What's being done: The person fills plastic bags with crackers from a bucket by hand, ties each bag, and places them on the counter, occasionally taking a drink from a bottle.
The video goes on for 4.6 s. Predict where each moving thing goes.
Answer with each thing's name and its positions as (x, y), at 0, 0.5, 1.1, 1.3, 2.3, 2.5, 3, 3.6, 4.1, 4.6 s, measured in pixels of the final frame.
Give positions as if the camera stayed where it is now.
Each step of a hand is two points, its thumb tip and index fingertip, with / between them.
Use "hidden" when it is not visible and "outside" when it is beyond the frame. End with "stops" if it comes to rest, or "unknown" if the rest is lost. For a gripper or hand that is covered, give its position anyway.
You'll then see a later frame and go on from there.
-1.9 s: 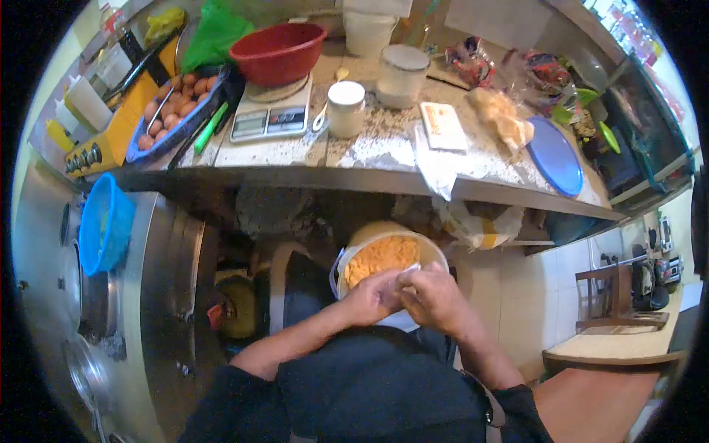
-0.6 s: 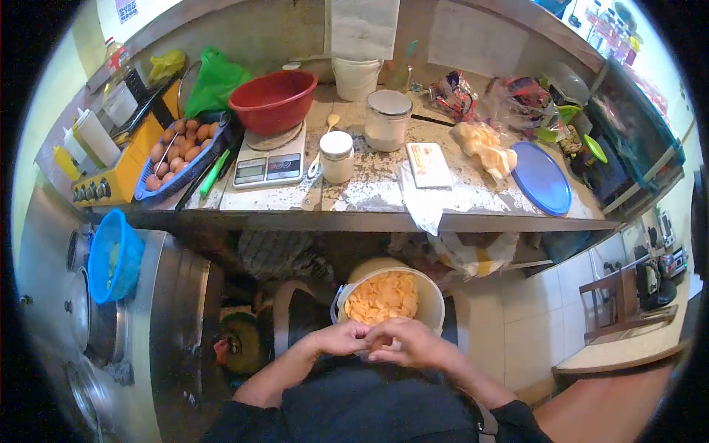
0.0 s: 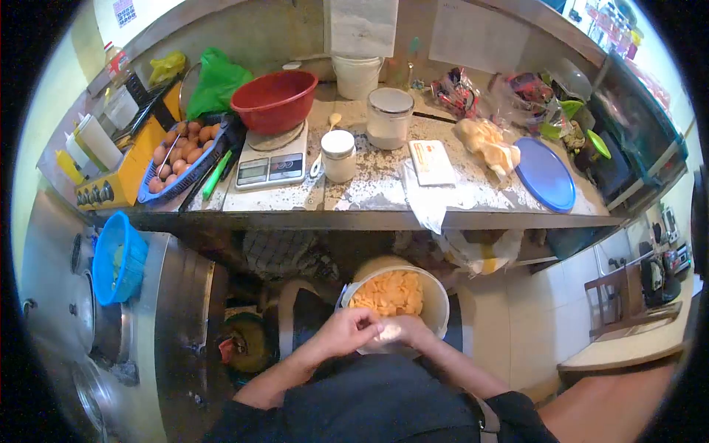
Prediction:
clear plastic bag of crackers: (384, 334) (372, 305) (382, 303) (383, 307) (368, 312) (377, 315) (366, 319) (364, 319) (360, 312) (366, 312)
left hand: (383, 332)/(380, 332) (369, 303)/(359, 304) (375, 303)/(370, 304) (373, 306)/(371, 308) (356, 312)/(351, 315) (361, 313)/(357, 317) (353, 328)/(350, 330) (353, 329)/(349, 331) (347, 321)/(343, 322) (350, 318)/(347, 317)
right hand: (388, 337)/(392, 332) (391, 334)/(394, 332) (404, 316)/(409, 290) (401, 304)/(405, 282) (399, 316)/(402, 311) (390, 319)/(392, 307) (394, 285)/(396, 275) unknown

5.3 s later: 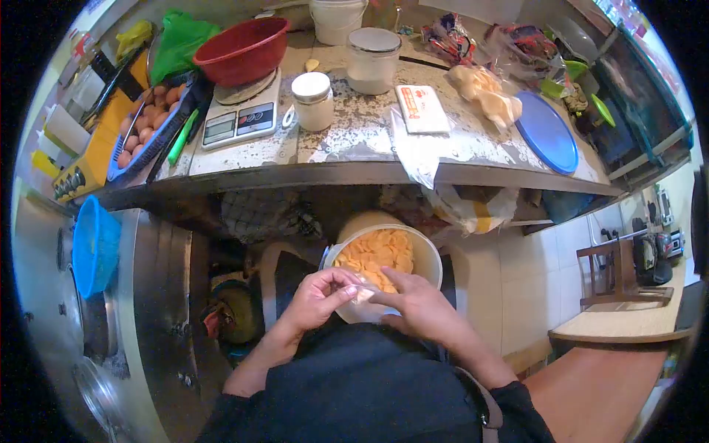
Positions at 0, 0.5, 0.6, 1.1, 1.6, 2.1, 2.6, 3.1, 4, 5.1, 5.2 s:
clear plastic bag of crackers: (364, 295) (373, 313) (370, 310) (363, 301) (383, 279) (366, 285) (362, 291) (372, 303) stops
left hand: (353, 290)/(354, 289) (374, 314)/(379, 283) (368, 306)/(376, 290) (373, 276)/(383, 279) (368, 305)/(394, 276) (373, 264)/(385, 257) (377, 267)/(386, 261) (388, 297)/(392, 293) (378, 296)/(388, 282) (390, 317)/(401, 294) (387, 314)/(396, 295)
right hand: (388, 317)/(376, 299) (363, 311)/(362, 296) (362, 303)/(360, 287) (387, 254)/(393, 249) (402, 232)/(402, 236) (396, 268)/(397, 253) (388, 276)/(392, 262) (395, 303)/(399, 290) (397, 311)/(398, 293) (396, 319)/(394, 296) (393, 322)/(388, 300)

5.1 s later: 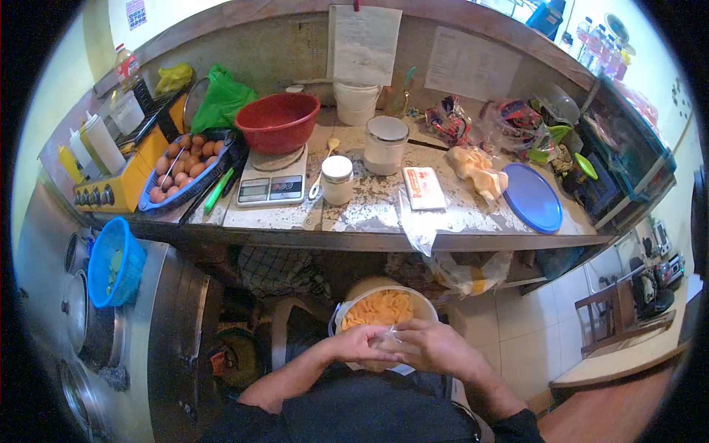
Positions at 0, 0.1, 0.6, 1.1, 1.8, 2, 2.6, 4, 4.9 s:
clear plastic bag of crackers: (382, 349) (381, 350) (381, 347) (376, 341) (381, 353) (381, 354) (381, 347) (381, 306) (375, 305)
left hand: (393, 359)/(402, 341) (391, 357)/(398, 343) (386, 347)/(393, 341) (380, 331)/(385, 327) (382, 357)/(394, 345) (382, 359)/(393, 354) (397, 340)/(400, 338) (370, 313)/(368, 284) (370, 315)/(373, 294)
right hand: (399, 358)/(397, 340) (396, 360)/(392, 342) (413, 329)/(415, 310) (392, 335)/(392, 316) (384, 342)/(386, 328) (386, 344)/(388, 333) (413, 320)/(417, 299) (409, 316)/(412, 304) (399, 330)/(399, 310)

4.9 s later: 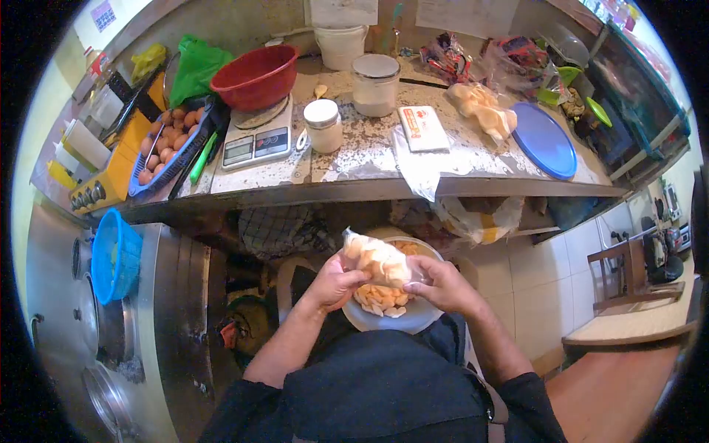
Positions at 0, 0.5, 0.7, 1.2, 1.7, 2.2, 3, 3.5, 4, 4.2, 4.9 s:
clear plastic bag of crackers: (377, 260) (375, 265) (375, 264) (383, 248) (360, 255) (366, 253) (343, 261) (358, 254) (353, 246) (359, 259) (389, 263)
left hand: (371, 273)/(374, 249) (372, 268)/(373, 243) (375, 273)/(374, 243) (358, 263)/(364, 230) (386, 282)/(393, 262) (376, 280)/(411, 284) (374, 289)/(396, 289) (381, 289)/(396, 271) (377, 276)/(387, 269) (379, 277)/(384, 268) (369, 305)/(361, 302)
right hand: (404, 288)/(404, 265) (402, 286)/(406, 278) (404, 283)/(407, 280) (403, 286)/(401, 275) (394, 301)/(385, 288) (390, 309)/(386, 313) (382, 305)/(377, 304) (384, 291)/(379, 296) (388, 287)/(384, 288) (394, 275)/(385, 266) (381, 314)/(382, 308)

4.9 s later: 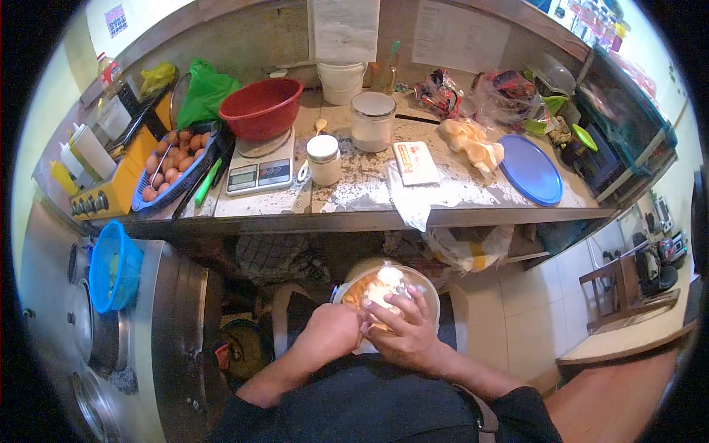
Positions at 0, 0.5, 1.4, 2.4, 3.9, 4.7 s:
clear plastic bag of crackers: (382, 288) (376, 320) (383, 321) (347, 335) (339, 341) (333, 293)
left hand: (364, 327)/(356, 325) (371, 308)/(368, 307) (376, 305)/(379, 295) (356, 308)/(358, 297) (362, 329)/(362, 317) (363, 325)/(377, 304)
right hand: (375, 335)/(376, 329) (379, 312)/(384, 301) (383, 306)/(386, 296) (374, 324)/(374, 316) (368, 329)/(351, 292) (356, 331)/(358, 328)

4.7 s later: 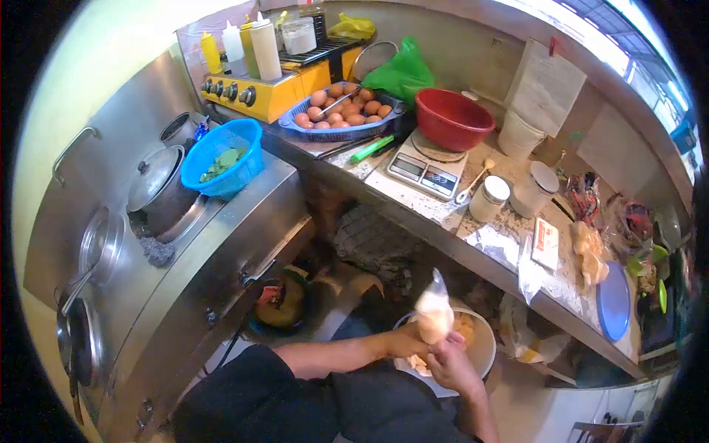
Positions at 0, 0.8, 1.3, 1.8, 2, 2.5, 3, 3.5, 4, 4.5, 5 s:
clear plastic bag of crackers: (433, 311) (465, 315) (438, 354) (447, 349) (454, 347) (445, 352) (452, 346) (444, 356) (452, 346) (448, 350) (446, 354)
left hand: (444, 352)/(459, 340) (446, 342)/(459, 336) (440, 349)/(435, 343) (455, 329)/(454, 326) (459, 327)/(461, 321) (459, 329)/(465, 324) (459, 328)/(463, 323) (457, 332)/(458, 327) (462, 328)/(461, 325) (457, 333)/(453, 330) (459, 331)/(455, 326)
right hand: (428, 353)/(430, 351) (450, 357)/(451, 351) (446, 352)/(454, 344) (460, 333)/(468, 330) (468, 330)/(473, 328) (464, 328)/(459, 329) (467, 335)/(470, 330) (464, 334)/(458, 334) (465, 333)/(464, 328) (460, 337)/(463, 333) (463, 336)/(465, 328)

